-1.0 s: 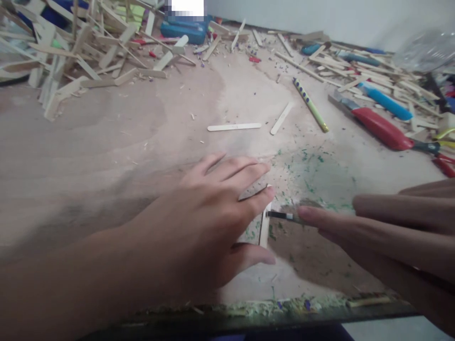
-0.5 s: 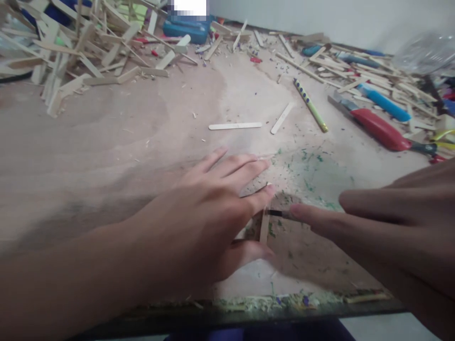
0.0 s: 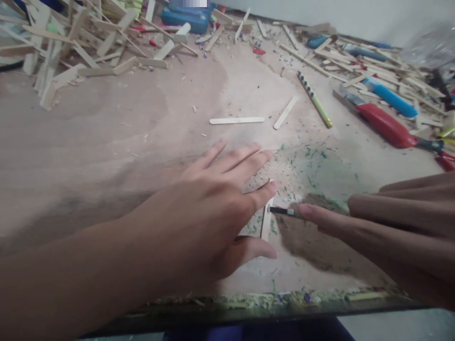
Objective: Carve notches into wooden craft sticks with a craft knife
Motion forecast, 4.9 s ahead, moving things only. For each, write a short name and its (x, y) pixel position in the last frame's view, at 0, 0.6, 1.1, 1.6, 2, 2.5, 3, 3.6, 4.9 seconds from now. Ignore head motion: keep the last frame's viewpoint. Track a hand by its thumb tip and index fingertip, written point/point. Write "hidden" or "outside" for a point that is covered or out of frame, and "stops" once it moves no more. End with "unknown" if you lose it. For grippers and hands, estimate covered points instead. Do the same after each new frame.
craft knife with pale handle: hidden (293, 207) (301, 215) (301, 218) (301, 217) (300, 219) (299, 219) (312, 221) (301, 217)
wooden craft stick: (267, 218) (265, 216) (277, 219) (276, 219) (274, 218) (274, 219) (273, 217) (277, 218) (275, 222)
left hand: (275, 246)/(274, 188) (271, 247)/(271, 190) (244, 207)/(242, 228) (255, 234)/(240, 263) (253, 231)/(236, 258) (253, 232)/(224, 265) (252, 234)/(231, 262) (250, 231)/(247, 242) (289, 251)/(276, 183)

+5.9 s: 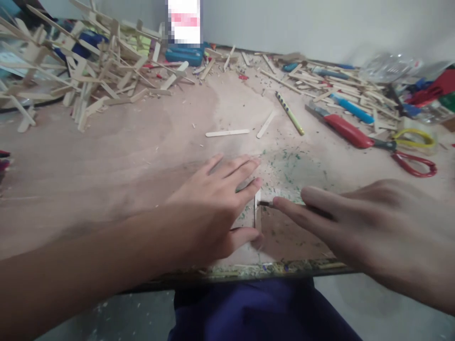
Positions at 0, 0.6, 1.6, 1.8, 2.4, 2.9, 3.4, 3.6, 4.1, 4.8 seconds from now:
craft knife with pale handle: (273, 205) (276, 213) (294, 213) (298, 213) (291, 213) (286, 213) (282, 212) stops
left hand: (259, 229)/(260, 182) (263, 230)/(259, 183) (236, 187)/(253, 196) (235, 192)/(244, 204) (239, 205)/(243, 219) (247, 208)/(240, 223) (249, 208)/(243, 221) (238, 223)/(237, 253) (262, 232)/(263, 185) (263, 237)/(263, 186)
right hand: (312, 220)/(274, 211) (305, 234)/(278, 207) (310, 224)/(293, 209) (311, 220)/(291, 210) (299, 216)/(283, 216) unknown

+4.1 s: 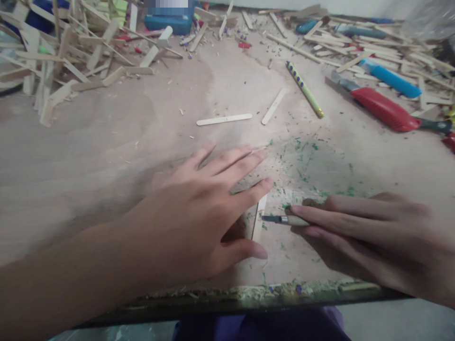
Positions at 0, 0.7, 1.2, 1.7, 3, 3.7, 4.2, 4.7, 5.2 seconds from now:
craft knife with pale handle: (293, 220) (289, 220) (282, 227) (287, 218) (285, 219) (289, 211) (275, 211) (283, 206) (284, 209)
left hand: (267, 244)/(270, 184) (269, 249)/(269, 185) (265, 248)/(269, 184) (265, 249)/(272, 182) (261, 244)/(268, 185) (255, 242)/(276, 187) (255, 242)/(274, 187) (252, 240)/(277, 189) (256, 247)/(273, 187)
right hand: (315, 227)/(285, 219) (307, 227)/(274, 218) (302, 232)/(272, 219) (303, 220)/(275, 217) (300, 224)/(271, 215) (305, 217)/(273, 215) (296, 219)/(265, 211) (296, 213)/(267, 211) (297, 219)/(270, 215)

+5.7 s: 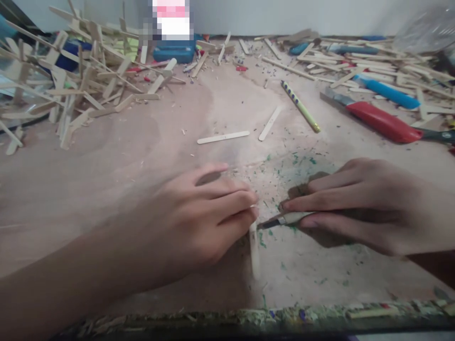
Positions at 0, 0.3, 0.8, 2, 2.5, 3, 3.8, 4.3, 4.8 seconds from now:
craft knife with pale handle: (290, 219) (294, 199) (288, 209) (289, 212) (290, 212) (289, 212) (287, 212) (285, 211) (293, 214)
wooden craft stick: (254, 239) (258, 218) (263, 216) stops
left hand: (242, 213)/(248, 221) (236, 206)/(240, 226) (240, 203)/(241, 224) (244, 238)/(261, 226) (240, 235)/(255, 222) (242, 233)/(255, 226) (235, 213)/(233, 233) (231, 215)/(237, 233) (233, 213)/(233, 237)
right hand: (301, 224)/(276, 223) (304, 209)/(277, 201) (312, 221)/(273, 207) (311, 213)/(280, 214) (313, 213)/(284, 213) unknown

